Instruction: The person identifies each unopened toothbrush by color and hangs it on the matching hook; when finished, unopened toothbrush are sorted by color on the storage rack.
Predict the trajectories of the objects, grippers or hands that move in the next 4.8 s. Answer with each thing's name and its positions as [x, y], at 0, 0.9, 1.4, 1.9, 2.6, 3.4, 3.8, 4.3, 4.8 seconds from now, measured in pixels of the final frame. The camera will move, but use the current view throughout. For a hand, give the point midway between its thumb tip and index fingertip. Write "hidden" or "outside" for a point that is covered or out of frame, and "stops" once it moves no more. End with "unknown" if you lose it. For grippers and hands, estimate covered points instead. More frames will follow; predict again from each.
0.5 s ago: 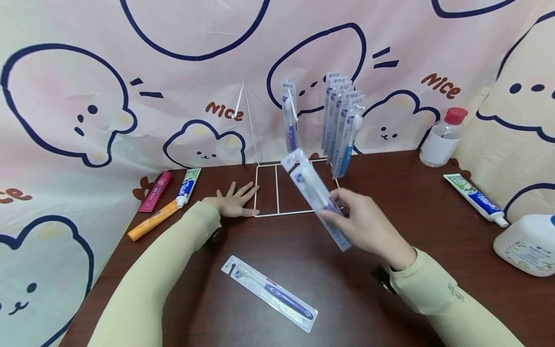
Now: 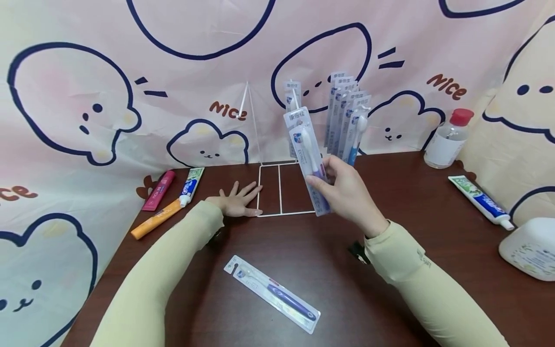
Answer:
packaged purple toothbrush: [309, 161] [298, 133] stops
packaged purple toothbrush: [271, 293] [271, 293] [271, 293] [271, 293] [271, 293] [279, 283] [302, 273] [311, 212] [307, 160]
right hand: [305, 176] [290, 141] [288, 135] [289, 141] [291, 195] [284, 287] [310, 273] [316, 228] [307, 181]

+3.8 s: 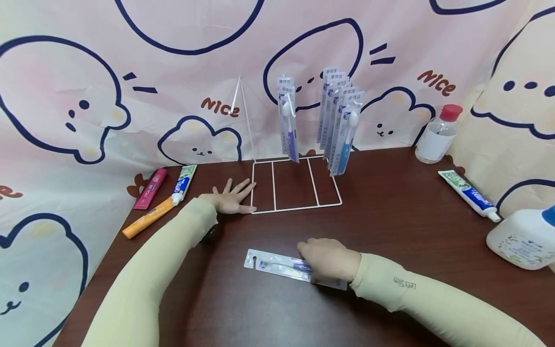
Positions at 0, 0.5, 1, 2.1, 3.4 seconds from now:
packaged purple toothbrush: [296, 269] [304, 208] [300, 156] [290, 135] hidden
right hand: [304, 269] [310, 224] [300, 177] [285, 154] unknown

